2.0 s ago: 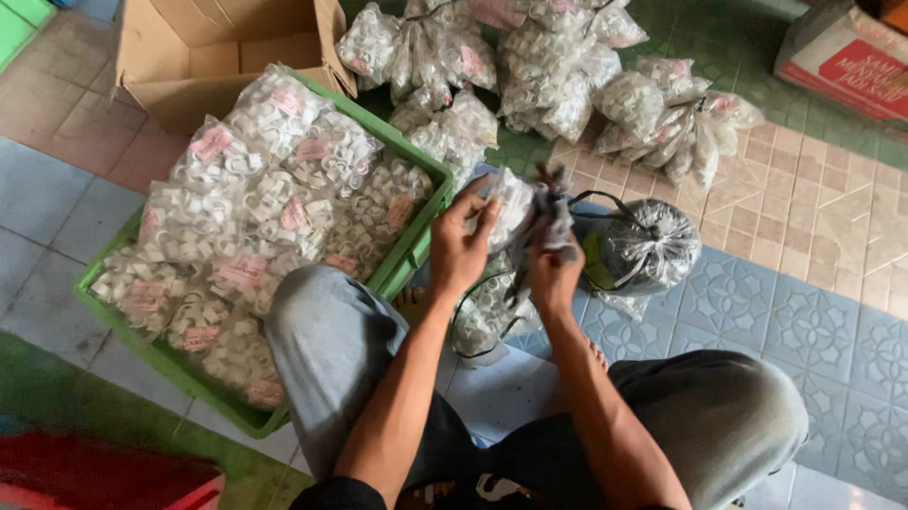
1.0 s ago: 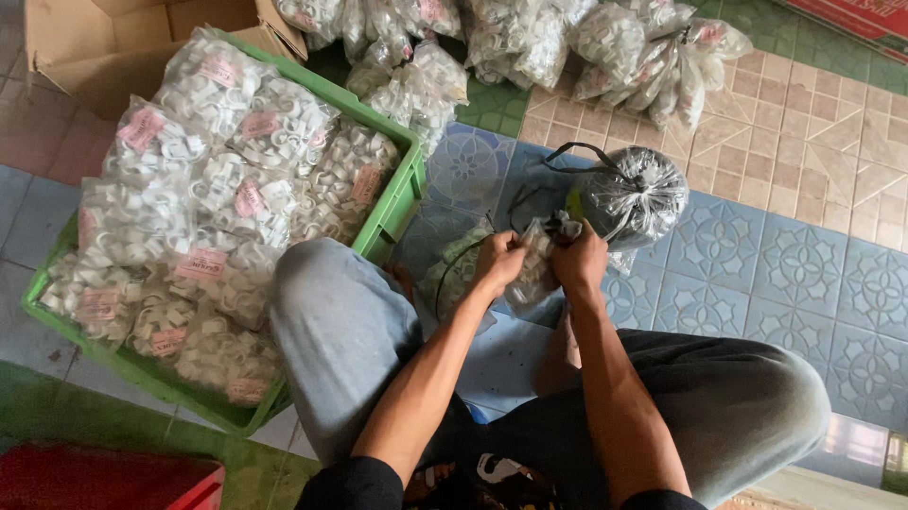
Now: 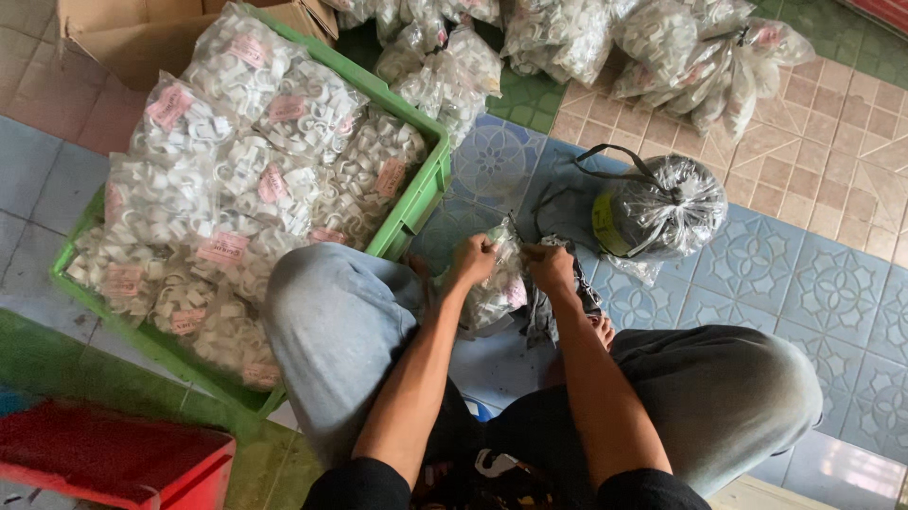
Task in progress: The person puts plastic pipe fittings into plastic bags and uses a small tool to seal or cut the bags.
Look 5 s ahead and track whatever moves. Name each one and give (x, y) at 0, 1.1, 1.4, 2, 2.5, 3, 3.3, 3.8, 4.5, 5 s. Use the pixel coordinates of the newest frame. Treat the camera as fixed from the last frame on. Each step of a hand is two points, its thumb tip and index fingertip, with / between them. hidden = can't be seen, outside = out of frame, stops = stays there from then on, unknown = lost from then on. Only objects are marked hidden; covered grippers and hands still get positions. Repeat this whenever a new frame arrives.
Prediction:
clear bag of white fittings: (501, 278) (504, 273) (508, 282) (519, 236) (506, 240) (512, 229) (512, 227) (512, 225) (512, 236) (506, 230)
needle tool with black cord: (541, 213) (532, 218) (531, 241) (566, 277) (587, 292) (537, 256) (529, 267) (517, 264) (524, 260) (531, 268)
left hand: (496, 247)/(489, 256) (506, 243)/(499, 250) (512, 254)/(502, 260) (495, 216)/(501, 215) (479, 193)/(489, 188) (488, 195)/(495, 191) (489, 198)/(498, 192) (490, 194)/(496, 186) (498, 215)/(509, 201) (482, 194)/(489, 188)
right hand: (526, 258)/(525, 248) (519, 223)/(537, 219) (525, 229)/(529, 232) (553, 225)/(550, 216) (588, 226)/(584, 220) (534, 232)/(540, 217) (532, 237)/(532, 226) (525, 232)/(522, 226) (523, 229)/(526, 219) (528, 236)/(526, 231)

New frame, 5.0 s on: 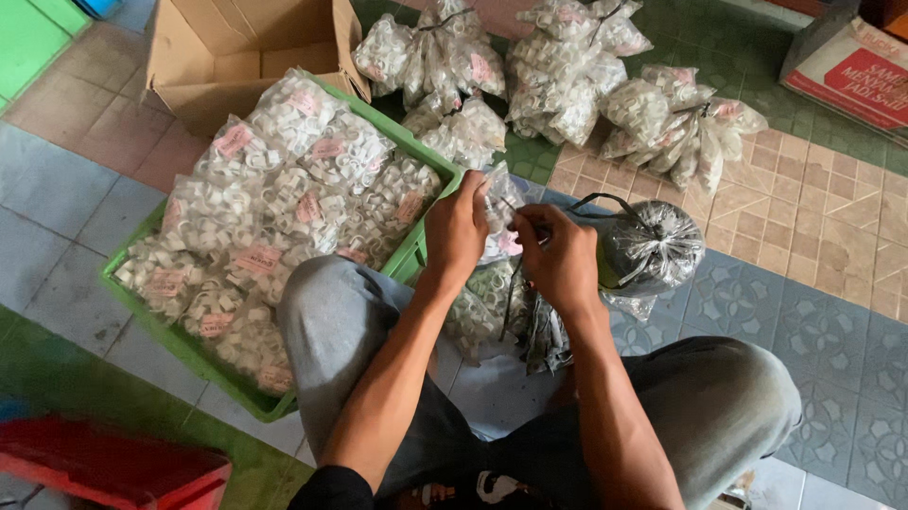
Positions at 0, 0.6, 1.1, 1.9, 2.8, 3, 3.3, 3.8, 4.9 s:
clear bag of white fittings: (499, 221) (504, 222) (511, 236) (502, 221) (503, 226) stops
left hand: (480, 190)/(486, 187) (490, 198)/(495, 191) (508, 226)/(519, 206) (481, 198)/(490, 188) (482, 207)/(492, 194) (470, 196)/(482, 188) (484, 195)/(492, 190) stops

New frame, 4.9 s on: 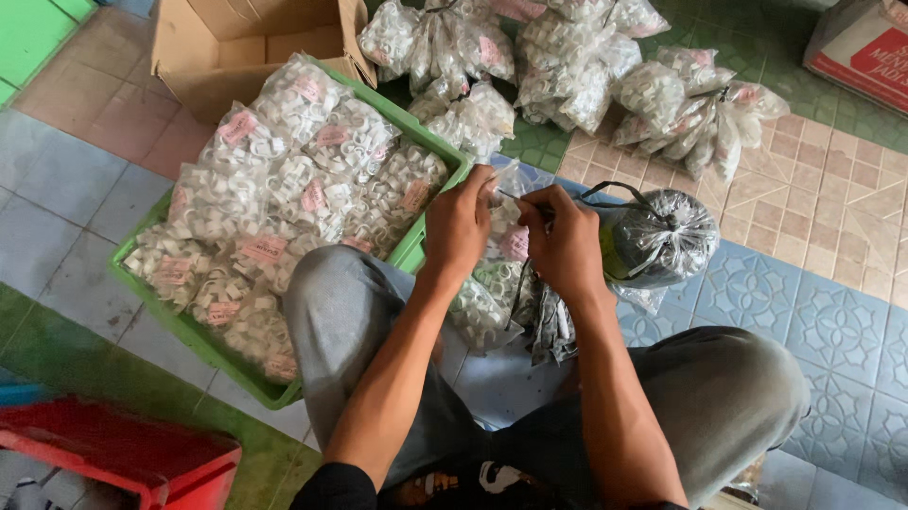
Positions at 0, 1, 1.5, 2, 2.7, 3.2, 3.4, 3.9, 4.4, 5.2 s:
clear bag of white fittings: (508, 221) (508, 220) (505, 219) (506, 223) (506, 227) (504, 243) (505, 239) (510, 250) stops
needle tool with black cord: (516, 200) (517, 202) (514, 199) (517, 203) (511, 208) (496, 205) (501, 195) (519, 196) (510, 203) (506, 202)
left hand: (490, 185)/(496, 178) (487, 195)/(496, 190) (483, 184)/(489, 185) (497, 194)/(500, 193) (497, 202)/(503, 201) (491, 212)/(492, 219) (486, 207)/(488, 212) (495, 219)/(496, 229) (493, 214)/(495, 219) (485, 215)/(490, 218)
right hand: (520, 205)/(522, 203) (517, 208)/(529, 206) (523, 205)/(523, 205) (519, 200)/(520, 202) (521, 205)/(528, 188) (497, 225)/(495, 206) (513, 198)/(499, 198) (512, 218)/(515, 207) (513, 202)/(516, 203) (507, 209)/(512, 202)

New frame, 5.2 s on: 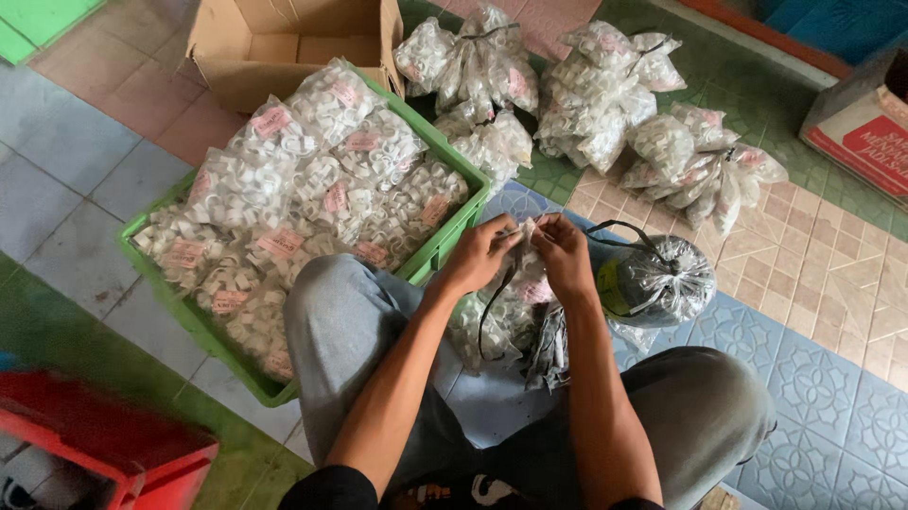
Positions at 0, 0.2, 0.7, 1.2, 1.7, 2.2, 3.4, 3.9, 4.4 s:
clear bag of white fittings: (528, 271) (530, 267) (522, 282) (525, 286) (521, 304) (516, 310) (512, 307) (508, 314) (494, 329)
needle tool with black cord: (529, 227) (535, 225) (529, 234) (542, 230) (573, 228) (533, 262) (548, 250) (554, 245) (521, 276)
left hand: (515, 237)/(517, 240) (522, 245)/(522, 235) (521, 241)/(523, 248) (522, 265)/(527, 265) (522, 281)/(528, 281) (518, 274)/(525, 276) (518, 317)/(519, 320) (513, 301)/(505, 310) (511, 287)/(516, 278)
right hand: (530, 233)/(535, 227) (528, 234)/(533, 232) (539, 242)/(537, 233) (549, 212)/(554, 216) (594, 198)/(572, 202) (528, 258)/(541, 282) (543, 225)/(551, 249) (552, 218)/(546, 254) (526, 268)/(535, 284)

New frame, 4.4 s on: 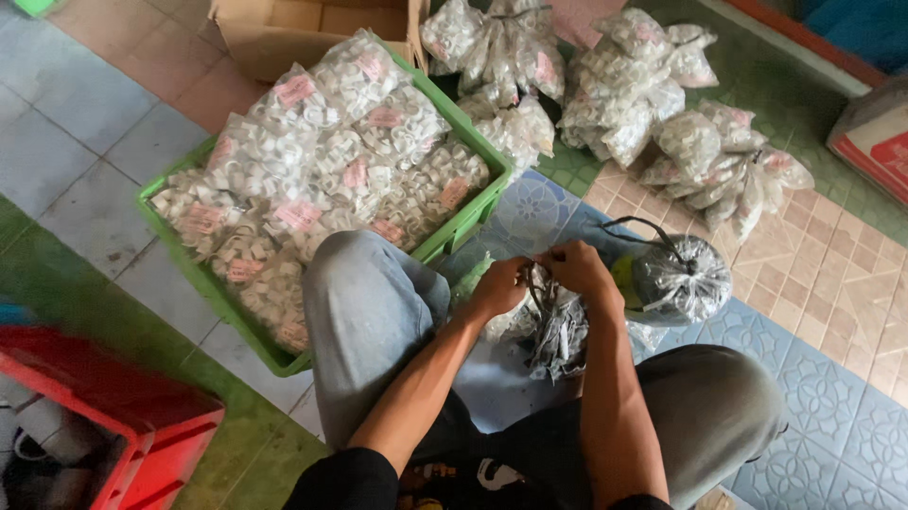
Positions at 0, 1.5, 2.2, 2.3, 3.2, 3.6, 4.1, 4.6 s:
needle tool with black cord: (538, 264) (518, 284) (508, 274) (505, 274) (487, 248) (392, 218) (296, 194) hidden
left hand: (527, 274)/(532, 266) (500, 297)/(501, 290) (498, 289)/(493, 294) (497, 291)/(493, 293) (487, 259)/(484, 251) (391, 227)/(390, 218) (305, 203)/(278, 182) (300, 193)/(271, 164)
right hand: (544, 256)/(551, 272) (510, 290)/(521, 283) (508, 280)/(515, 280) (509, 280)/(516, 280) (492, 233)/(496, 230) (388, 209)/(390, 205) (271, 179)/(274, 171) (276, 177)/(274, 154)

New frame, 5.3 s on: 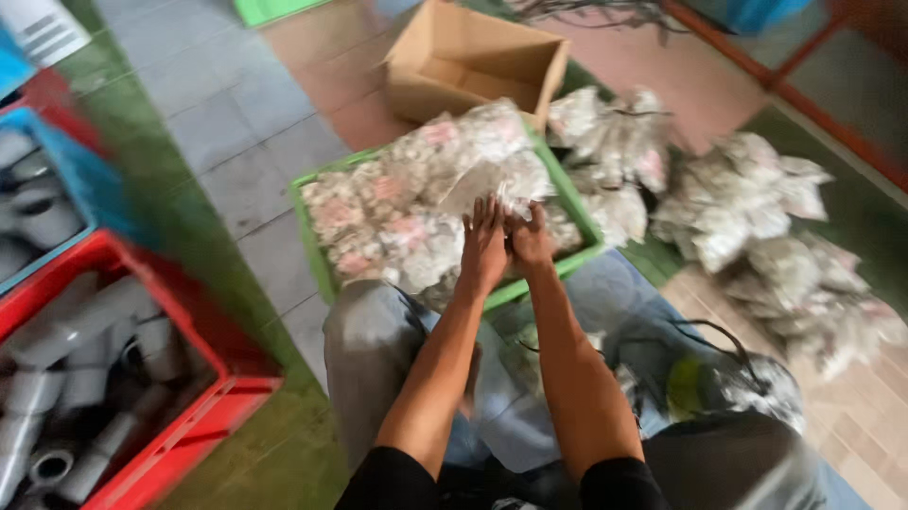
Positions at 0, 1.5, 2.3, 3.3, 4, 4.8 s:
grey patterned cloth rag: hidden (613, 417) (620, 403) (649, 320) (644, 310) (662, 325)
clear bag of white fittings: (480, 193) (623, 360) (605, 361) (614, 322) (619, 297) (630, 318)
left hand: (508, 243)/(501, 203) (625, 376)/(623, 364) (614, 345)/(615, 338) (626, 316)/(639, 313) (626, 299)/(648, 297) (642, 293)/(654, 304)
right hand: (504, 227)/(506, 204) (591, 393)/(606, 388) (646, 400)/(628, 404) (632, 320)/(646, 300) (624, 314)/(641, 293) (681, 317)/(665, 320)

